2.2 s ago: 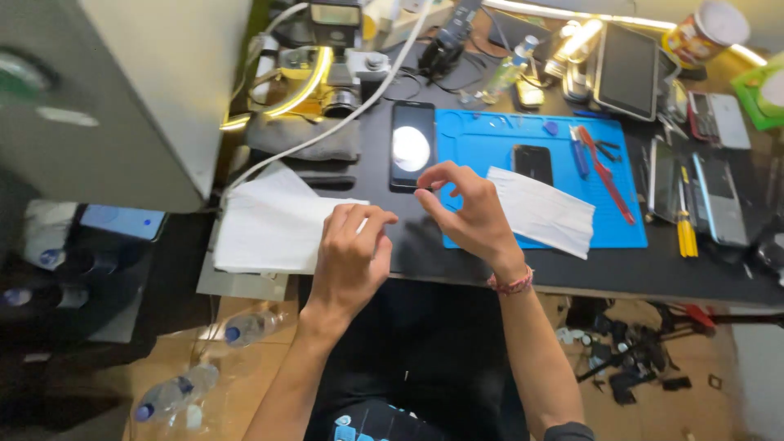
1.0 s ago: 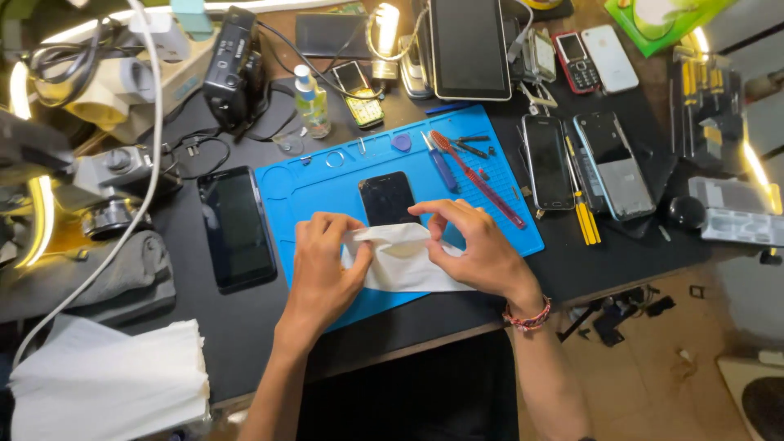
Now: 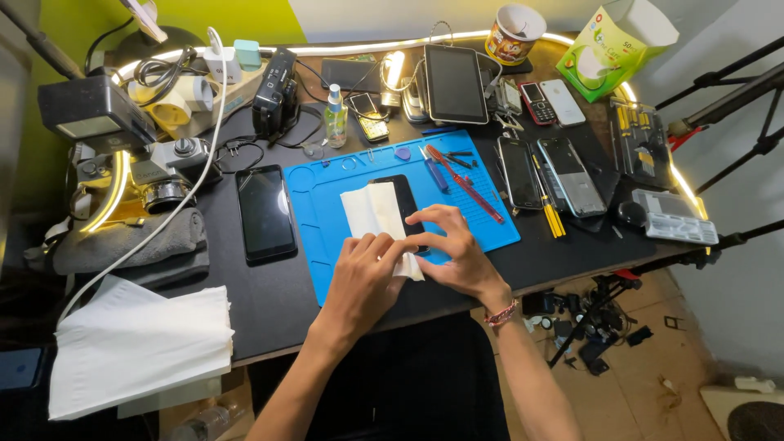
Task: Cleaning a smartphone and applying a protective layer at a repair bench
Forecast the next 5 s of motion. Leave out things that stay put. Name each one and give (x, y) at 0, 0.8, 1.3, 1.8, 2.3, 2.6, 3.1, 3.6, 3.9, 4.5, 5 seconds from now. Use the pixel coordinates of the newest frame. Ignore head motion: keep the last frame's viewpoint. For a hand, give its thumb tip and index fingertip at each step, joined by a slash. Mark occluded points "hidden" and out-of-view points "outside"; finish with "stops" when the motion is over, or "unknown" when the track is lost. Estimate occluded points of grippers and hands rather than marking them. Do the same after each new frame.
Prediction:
white tissue: (375, 220) (411, 221) (394, 213) (381, 205) (381, 205) (381, 205) (381, 205) (388, 205) (358, 177) (326, 170) (308, 167)
small clear spray bottle: (336, 119) (336, 119) (336, 119) (336, 119) (329, 120) (354, 126) (452, 232) (454, 237) (430, 232) (430, 242) (398, 200)
left hand: (397, 266)/(408, 250) (389, 231)/(385, 198) (374, 224)/(371, 189) (354, 199)/(358, 173) (319, 194)/(323, 162) (309, 187)/(316, 165) (403, 248)/(408, 219) (376, 234)/(387, 220) (348, 202)/(354, 181) (321, 192)/(321, 178) (300, 193)/(296, 179)
right hand: (413, 256)/(400, 244) (432, 233)/(440, 236) (415, 217)/(428, 225) (357, 173)/(355, 155) (312, 130)/(307, 95) (343, 119)/(334, 100) (464, 211)/(440, 182) (442, 222)/(439, 185) (413, 228)/(402, 201) (412, 242)/(400, 213) (376, 208)/(382, 166)

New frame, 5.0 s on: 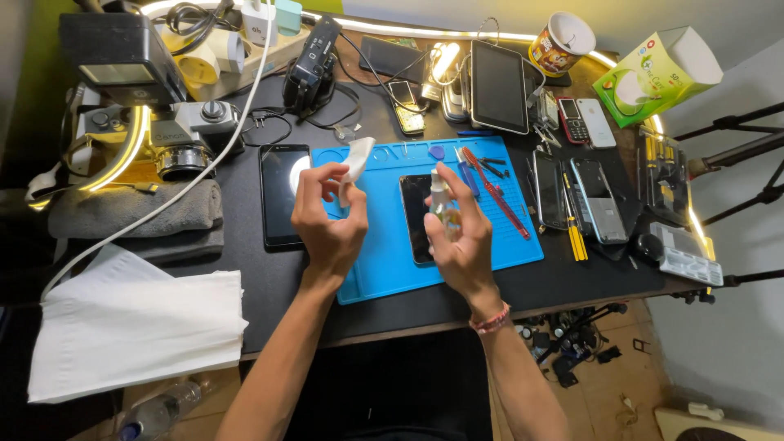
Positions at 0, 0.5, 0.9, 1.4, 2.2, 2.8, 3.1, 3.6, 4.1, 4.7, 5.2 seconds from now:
white tissue: (356, 159) (371, 186) (386, 185) (423, 201) (442, 198) (424, 227) (470, 198) (433, 226) (475, 148) (432, 258) (449, 194)
small clear spray bottle: (443, 207) (374, 112) (380, 107) (376, 113) stops
left hand: (344, 185)/(346, 171) (362, 211)/(373, 200) (374, 209)/(387, 203) (421, 241)/(434, 230) (424, 270)/(416, 166) (427, 269)/(407, 160) (427, 272)/(416, 162) (423, 269)/(417, 168) (430, 271)/(417, 169) (427, 272)/(418, 168) (421, 272)/(420, 172)
right hand: (427, 214)/(440, 171) (350, 109)/(380, 81) (362, 105)/(399, 78) (427, 269)/(428, 223) (471, 201)/(454, 188) (432, 265)/(411, 243) (505, 201)/(490, 179) (446, 259)/(425, 236) (484, 178)/(475, 151) (456, 277)/(432, 269) (443, 223)/(432, 199)

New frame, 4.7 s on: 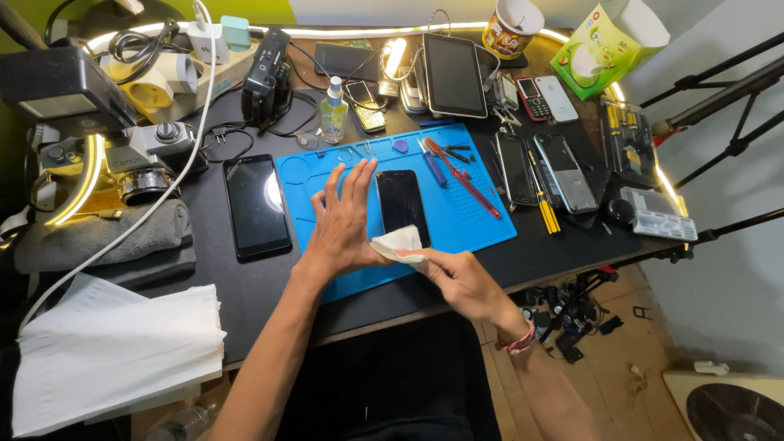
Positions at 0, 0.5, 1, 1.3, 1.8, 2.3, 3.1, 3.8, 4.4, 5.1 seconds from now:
white tissue: (399, 245) (411, 182) (428, 255) (418, 209) (421, 246) (443, 149) (493, 231) (482, 220) (445, 188) (371, 205)
silver-backed smartphone: (402, 208) (402, 208) (402, 208) (402, 208) (402, 208) (402, 208) (408, 214) (377, 194) (389, 219) (368, 194)
left hand: (399, 261)/(375, 160) (393, 261)/(377, 164) (394, 262)/(379, 169) (393, 263)/(380, 168) (392, 261)/(378, 168) (392, 262)/(379, 168) (425, 254)/(386, 170) (390, 233)/(367, 176) (378, 238)/(356, 179) (386, 261)/(341, 164)
right hand: (423, 261)/(401, 256) (409, 211)/(395, 189) (448, 272)/(429, 261) (416, 238)/(397, 220) (439, 270)/(417, 256) (443, 175)/(432, 150) (513, 225)/(489, 238) (501, 209)/(486, 234) (466, 188)/(460, 220) (365, 242)/(345, 230)

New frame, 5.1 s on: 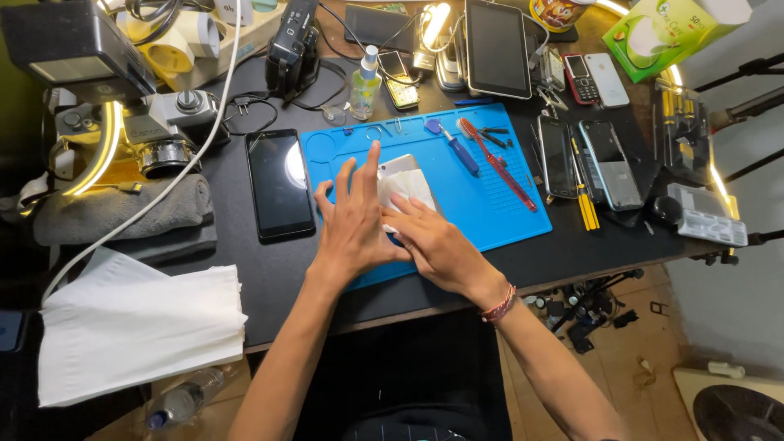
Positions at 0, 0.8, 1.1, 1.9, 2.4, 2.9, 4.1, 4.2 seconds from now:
white tissue: (407, 192) (417, 206) (476, 243) (392, 211) (375, 182) (367, 160) (436, 264) (410, 249)
silver-backed smartphone: (399, 178) (406, 184) (425, 214) (303, 188) (307, 217) (300, 226) (348, 281) (363, 283)
left hand: (415, 251)/(377, 146) (420, 256)/(383, 149) (425, 266)/(406, 150) (346, 240)/(242, 108) (347, 265)/(254, 139) (345, 274)/(252, 155) (376, 322)/(294, 192) (388, 324)/(312, 194)
right hand: (396, 231)/(375, 216) (419, 240)/(396, 225) (504, 247)/(483, 244) (412, 206)/(387, 199) (360, 237)/(369, 249) (371, 180)/(370, 177) (445, 245)/(448, 243) (409, 264)/(387, 242)

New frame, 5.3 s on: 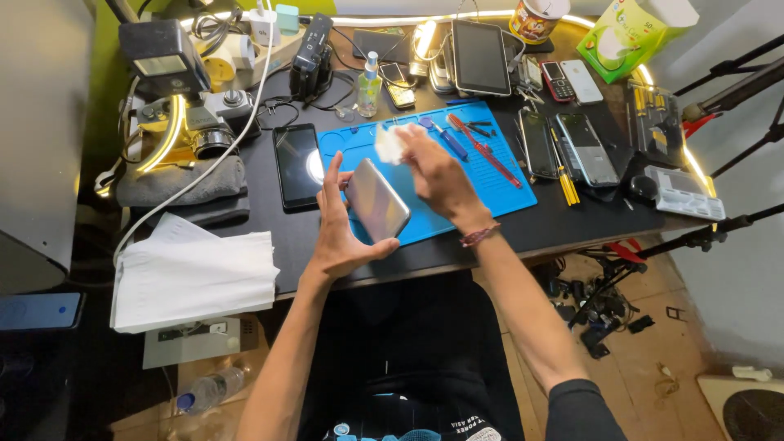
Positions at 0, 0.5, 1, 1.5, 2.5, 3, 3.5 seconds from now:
white tissue: (390, 145) (471, 174) (440, 219) (439, 230) (436, 191) (513, 188) (525, 186)
silver-backed smartphone: (376, 202) (383, 196) (398, 186) (397, 185) (393, 180) (393, 180) (429, 196)
left hand: (400, 245)/(335, 155) (407, 239)/(341, 150) (421, 226)/(360, 141) (419, 225)/(363, 138) (412, 220)/(358, 132) (415, 225)/(362, 133) (435, 244)/(418, 147)
right hand: (403, 157)/(402, 153) (488, 191)/(496, 196) (455, 224)/(450, 225) (445, 236)/(440, 234) (443, 199)/(438, 204) (520, 198)/(509, 196) (527, 194)/(521, 188)

